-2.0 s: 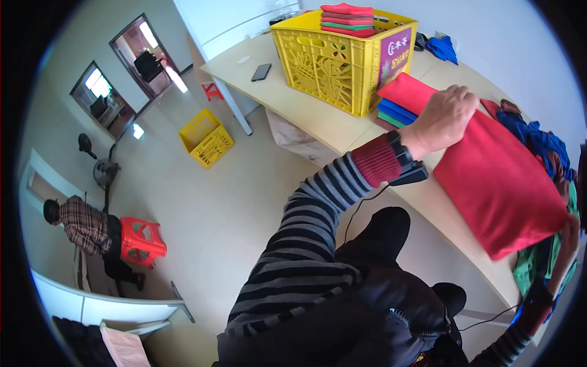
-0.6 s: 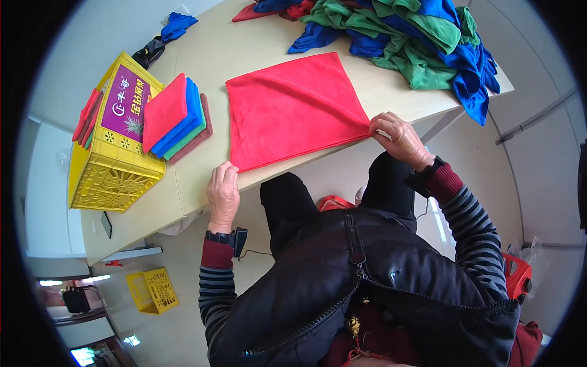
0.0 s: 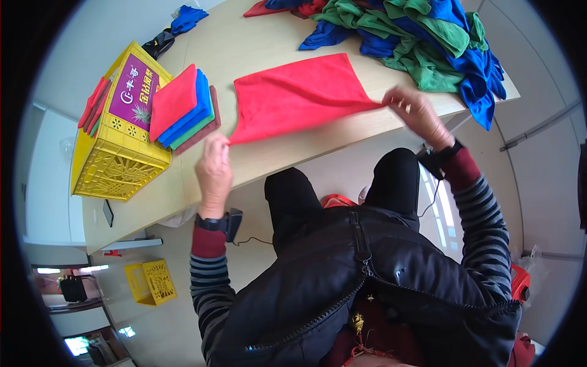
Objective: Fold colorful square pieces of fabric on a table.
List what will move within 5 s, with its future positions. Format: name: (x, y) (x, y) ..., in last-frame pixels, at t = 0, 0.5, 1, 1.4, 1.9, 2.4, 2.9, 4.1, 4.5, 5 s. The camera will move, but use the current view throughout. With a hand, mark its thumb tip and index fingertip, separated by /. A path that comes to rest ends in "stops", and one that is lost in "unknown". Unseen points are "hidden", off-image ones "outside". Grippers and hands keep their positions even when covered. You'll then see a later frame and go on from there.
red square cloth: (299, 95) (309, 73) (298, 58) (310, 113) stops
left hand: (222, 144)/(224, 139) (172, 59)/(172, 57) (214, 116)/(214, 112) (245, 175)/(246, 171) (283, 130)/(273, 109) (255, 146)/(241, 126) (276, 101)/(264, 83) (300, 149)/(300, 132) (304, 157)/(304, 144) (284, 148)/(280, 126)
right hand: (392, 104)/(389, 99) outside (396, 39)/(390, 34) (386, 139)/(383, 137) (326, 90)/(327, 75) unknown

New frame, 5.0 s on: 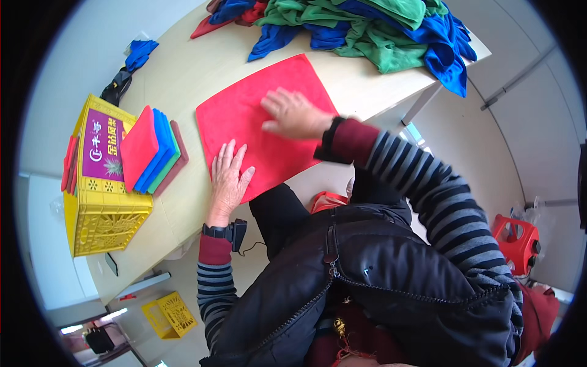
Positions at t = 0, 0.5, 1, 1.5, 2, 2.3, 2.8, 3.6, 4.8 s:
red square cloth: (270, 127) (273, 124) (274, 124) (270, 125) (271, 127) (274, 126) (275, 125) (272, 121) (275, 108)

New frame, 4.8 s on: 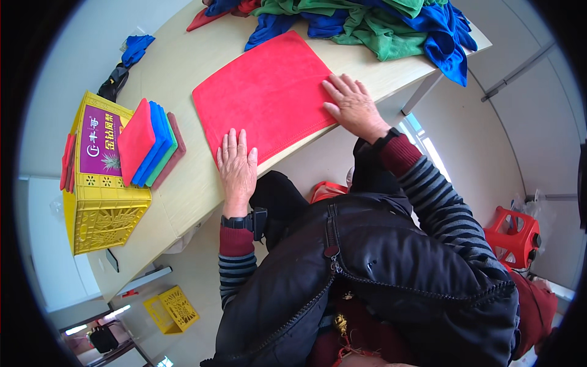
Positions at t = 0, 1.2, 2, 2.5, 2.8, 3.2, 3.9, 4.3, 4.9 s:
red square cloth: (270, 99) (266, 103) (268, 108) (266, 108) (273, 105) (273, 107) (268, 112) (267, 121) (259, 106)
left hand: (253, 150)/(239, 131) (237, 112)/(224, 97) (244, 79)/(234, 66) (220, 83)/(207, 77) (216, 90)/(201, 86) (213, 111)/(197, 104) (249, 186)/(239, 162) (233, 196)/(231, 189) (201, 121)/(201, 125)
right hand: (324, 105)/(325, 81) (265, 101)/(266, 77) (245, 75)/(246, 57) (269, 55)/(274, 40) unknown

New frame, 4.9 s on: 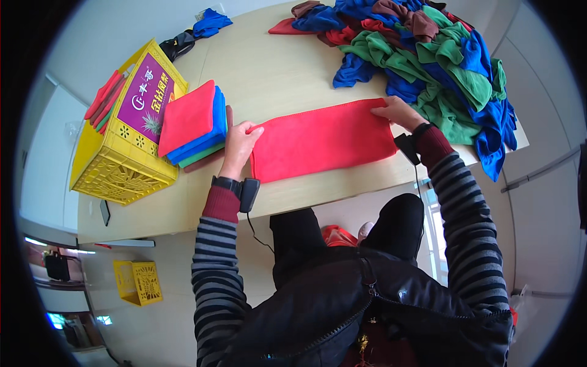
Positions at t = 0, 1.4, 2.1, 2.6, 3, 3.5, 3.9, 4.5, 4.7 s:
red square cloth: (323, 139) (326, 147) (328, 148) (323, 147) (323, 147) (326, 148) stops
left hand: (263, 128)/(260, 131) (258, 173)/(246, 156) (260, 185)/(253, 186) (258, 186)/(253, 187) (261, 184)/(255, 186) (258, 185)/(254, 186) (253, 183)/(249, 185) (256, 183)/(249, 177) (280, 177)/(273, 159)
right hand: (374, 112)/(374, 113) (394, 150)/(388, 140) (399, 157)/(397, 150) (394, 157)/(393, 151) (394, 155)/(394, 152) (395, 154)/(395, 153) (397, 155)/(396, 154) (396, 157)/(396, 146) (391, 161)/(392, 143)

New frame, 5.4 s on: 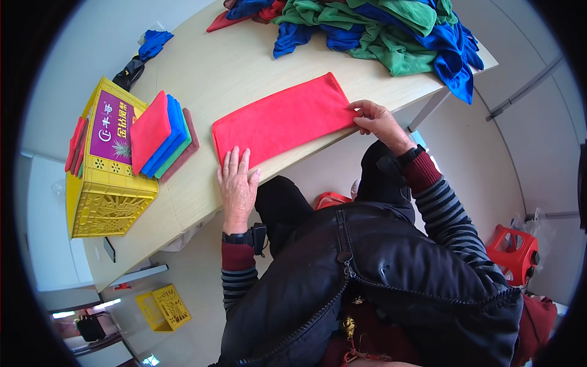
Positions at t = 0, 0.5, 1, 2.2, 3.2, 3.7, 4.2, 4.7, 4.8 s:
left hand: (259, 169)/(246, 150) (262, 157)/(255, 141) (271, 147)/(260, 127) (271, 131)/(258, 114) (304, 124)/(292, 107) (264, 144)/(250, 126) (235, 161)/(221, 148) (232, 150)/(217, 143) (233, 151)/(223, 146)
right hand: (354, 118)/(347, 108) (333, 108)/(330, 99) (297, 136)/(299, 109) (287, 118)/(287, 97) (297, 108)/(296, 90) unknown

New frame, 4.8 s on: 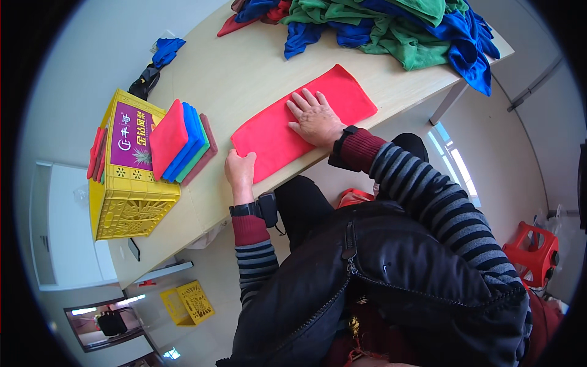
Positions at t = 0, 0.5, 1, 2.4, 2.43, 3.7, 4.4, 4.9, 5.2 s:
red square cloth: (302, 122) (296, 124) (294, 121) (313, 113) stops
left hand: (250, 154)/(240, 149) (233, 146)/(235, 136) (254, 105)/(254, 102) (307, 97)/(311, 103) (299, 100)/(304, 103) (307, 136)/(291, 113) (307, 112)/(291, 95) (317, 134)/(299, 112) unknown
right hand: (288, 122)/(288, 98) (285, 128)/(283, 106) (283, 153)/(276, 132) (313, 178)/(300, 159) (312, 177)/(300, 157) (311, 113)/(312, 91) (305, 104)/(303, 85) (313, 113)/(312, 92) (324, 107)/(323, 86)

